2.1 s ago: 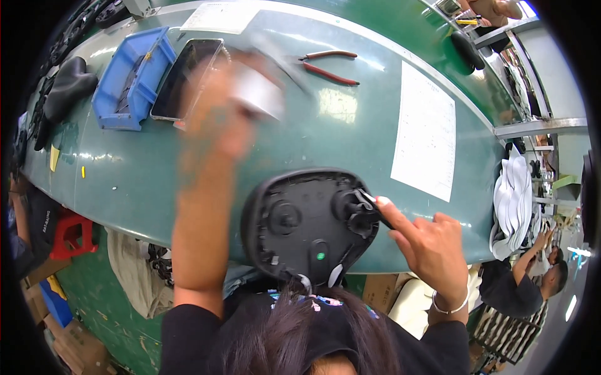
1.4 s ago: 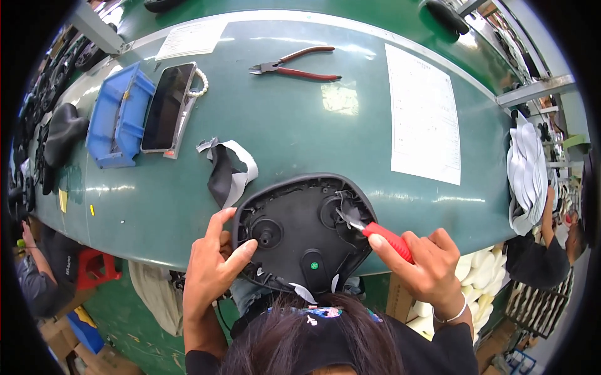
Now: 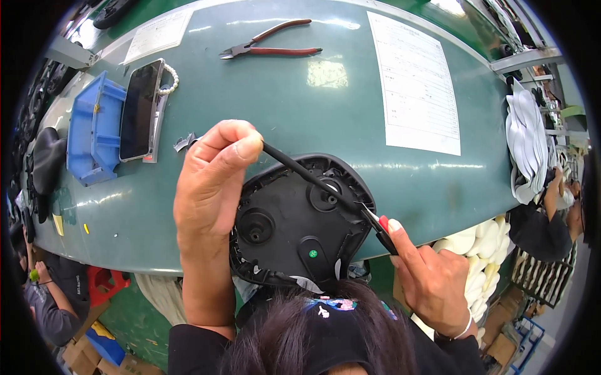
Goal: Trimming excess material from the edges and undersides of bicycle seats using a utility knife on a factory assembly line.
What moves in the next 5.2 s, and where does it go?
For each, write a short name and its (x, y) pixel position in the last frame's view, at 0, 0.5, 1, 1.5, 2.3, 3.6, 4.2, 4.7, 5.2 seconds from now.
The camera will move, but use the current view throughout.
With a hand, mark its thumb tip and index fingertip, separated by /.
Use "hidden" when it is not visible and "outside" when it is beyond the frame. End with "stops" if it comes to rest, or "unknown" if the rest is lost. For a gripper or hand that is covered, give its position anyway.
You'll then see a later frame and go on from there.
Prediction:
black bicycle seat: (299, 225) (300, 231) outside outside stops
black bicycle seat: outside outside outside outside outside (309, 136) (280, 170) (261, 212) (275, 230)
red utility knife: (382, 232) (407, 210) (448, 159) (406, 26) outside (413, 160) (364, 200) (362, 124) (389, 171)
black and white fabric strip: (296, 167) (217, 156) (336, 253) stops
black and white fabric strip: hidden hidden hidden hidden hidden (308, 98) (295, 119) (251, 159) (276, 194)
left hand: (250, 144)/(252, 137) (255, 164)/(239, 152) (250, 137)/(234, 119) (341, 113)/(329, 102) (369, 116)/(367, 113) (272, 75)/(279, 80) (253, 111)/(254, 107) (207, 176)/(192, 152) (301, 180)/(289, 178)
right hand: (402, 259)/(392, 222) (393, 233)/(402, 200) (448, 167)/(445, 159) (393, 19)/(391, 21) outside (405, 173)/(421, 137) (365, 228)/(374, 186) (350, 147)/(361, 99) (375, 193)/(396, 142)

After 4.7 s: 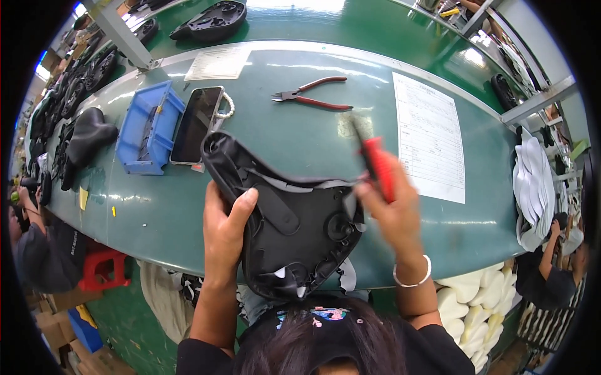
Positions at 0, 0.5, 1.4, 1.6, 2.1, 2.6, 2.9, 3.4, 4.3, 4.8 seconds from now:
black bicycle seat: (291, 223) (300, 236) (308, 208) (301, 196) (326, 241) (329, 244) (312, 247) (313, 250) outside outside
red utility knife: (376, 167) (394, 204) (367, 192) (361, 188) (365, 186) (382, 214) (357, 206) (380, 266) (436, 210) (463, 104)
black and white fabric strip: (286, 185) (301, 218) (352, 97) (273, 98) (258, 209) (294, 195) (288, 167) (194, 168) (331, 204) (355, 251)
left hand: (250, 191)/(238, 170) (323, 208)/(314, 205) (323, 151)/(303, 167) (305, 124)/(287, 135) (222, 208)/(272, 242) (277, 177)/(271, 168) (304, 147)/(302, 170) (90, 137)/(105, 179) (346, 286)/(366, 275) (379, 147)/(371, 146)
right hand: (365, 185)/(377, 147) (381, 223)/(400, 181) (378, 216)/(375, 180) (372, 218)/(368, 183) (386, 194)/(359, 179) (403, 232)/(388, 202) (384, 225)/(360, 193) (382, 290)/(386, 256) (434, 206)/(435, 194) (455, 97)/(455, 100)

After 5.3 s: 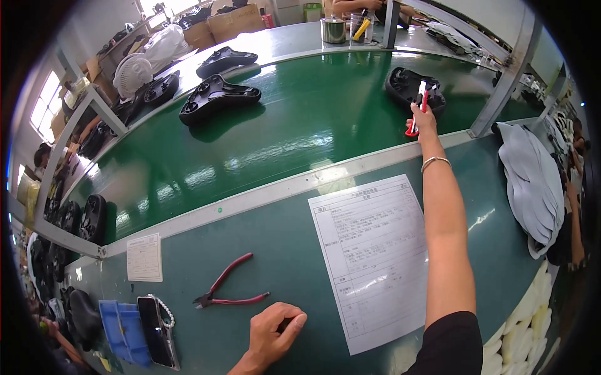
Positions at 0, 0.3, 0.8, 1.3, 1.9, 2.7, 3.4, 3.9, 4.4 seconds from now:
black bicycle seat: (413, 90) (388, 110) (253, 356) outside outside outside outside outside outside
red utility knife: (419, 110) (417, 127) (369, 336) (316, 371) outside outside (302, 367) outside outside
black and white fabric strip: hidden hidden (226, 295) (239, 356) (222, 373) outside (219, 341) outside outside
left hand: (306, 316)/(301, 315) (301, 306)/(301, 305) (210, 317)/(234, 297) (220, 363)/(228, 346) outside/(207, 367) outside (236, 354)/(225, 351) outside outside
right hand: (413, 101)/(415, 104) (411, 121)/(411, 119) (352, 345)/(349, 323) (344, 369)/outside outside outside outside/(304, 367) outside/(293, 372) outside

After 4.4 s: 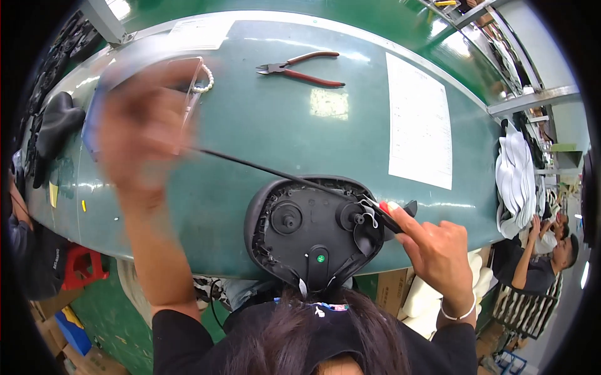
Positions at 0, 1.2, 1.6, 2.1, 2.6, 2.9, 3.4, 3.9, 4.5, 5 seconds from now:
black bicycle seat: (316, 232) (297, 229) (284, 209) outside outside stops
red utility knife: (387, 217) (358, 295) (400, 235) (420, 224) (368, 139) (325, 118) (351, 110) (348, 125) (345, 132) (353, 134)
black and white fabric strip: (408, 210) (408, 210) (408, 210) (360, 240) (185, 271) hidden hidden hidden hidden hidden
black and white fabric strip: (178, 141) (28, 201) (219, 131) (319, 187) (155, 242) hidden hidden hidden hidden hidden
right hand: (405, 237)/(394, 204) (361, 311)/(370, 277) (399, 241)/(399, 228) (418, 220)/(419, 204) (364, 136)/(359, 129) (319, 112)/(315, 114) (361, 104)/(341, 102) (359, 105)/(337, 136) (350, 110)/(335, 137) (361, 112)/(341, 133)

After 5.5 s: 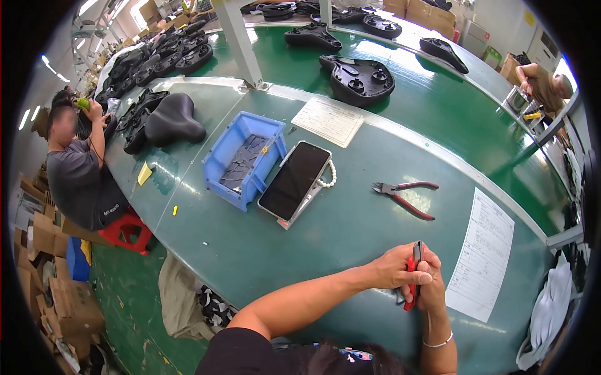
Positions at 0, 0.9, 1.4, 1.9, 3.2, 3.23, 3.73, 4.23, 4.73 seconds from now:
red utility knife: (413, 277) (392, 252) (394, 251) (383, 236) (414, 223) (418, 221) (401, 239) stops
short knife blade: hidden (369, 217) (377, 209) (361, 192) (235, 160) (231, 159) hidden hidden hidden
clear plastic blade case: (300, 207) (300, 207) (300, 207) (300, 207) (300, 207) (300, 207) (300, 207) (314, 191) (355, 213)
left hand: (432, 276)/(433, 264) (392, 234)/(408, 251) (390, 215)/(406, 241) (371, 199)/(396, 226) (417, 209)/(414, 207) (418, 210)/(416, 207) (367, 181)/(362, 181) (310, 203)/(302, 186) (354, 222)/(347, 204)
right hand: (426, 258)/(409, 271) (395, 262)/(381, 275) (392, 274)/(380, 280) (391, 268)/(380, 265) (306, 141)/(293, 119) (316, 139)/(303, 114) (432, 224)/(427, 216) (428, 221)/(422, 215) (431, 222)/(432, 209)

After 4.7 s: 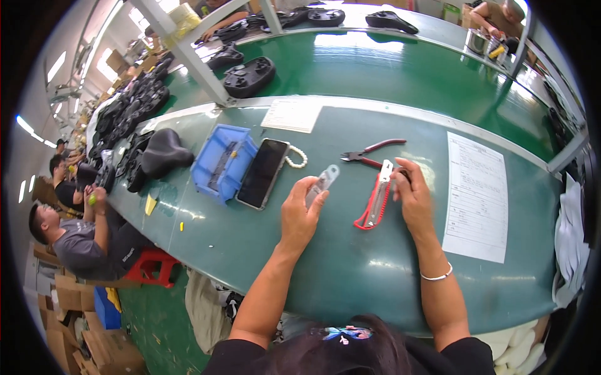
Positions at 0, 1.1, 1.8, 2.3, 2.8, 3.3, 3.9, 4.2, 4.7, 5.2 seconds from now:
clear plastic blade case: (320, 186) (356, 194) (328, 175) (297, 167) stops
long steel knife blade: hidden (370, 191) (387, 172) (357, 193) (335, 182) (344, 185) stops
small black blade slider: (404, 175) (401, 191) hidden hidden (373, 197) (373, 205) (370, 210) stops
left hand: (325, 195)/(314, 181) (362, 202)/(355, 185) (329, 177)/(319, 176) (374, 196)/(379, 188) (345, 182)/(353, 182) (356, 187)/(361, 187) (358, 188)/(361, 191) (358, 189)/(362, 192) stops
right hand: (398, 173)/(396, 162) (383, 187)/(384, 192) (412, 168)/(412, 179) (388, 184)/(386, 196) (363, 201)/(364, 192) (361, 207)/(362, 203) (359, 215)/(363, 209) (361, 216)/(360, 211) stops

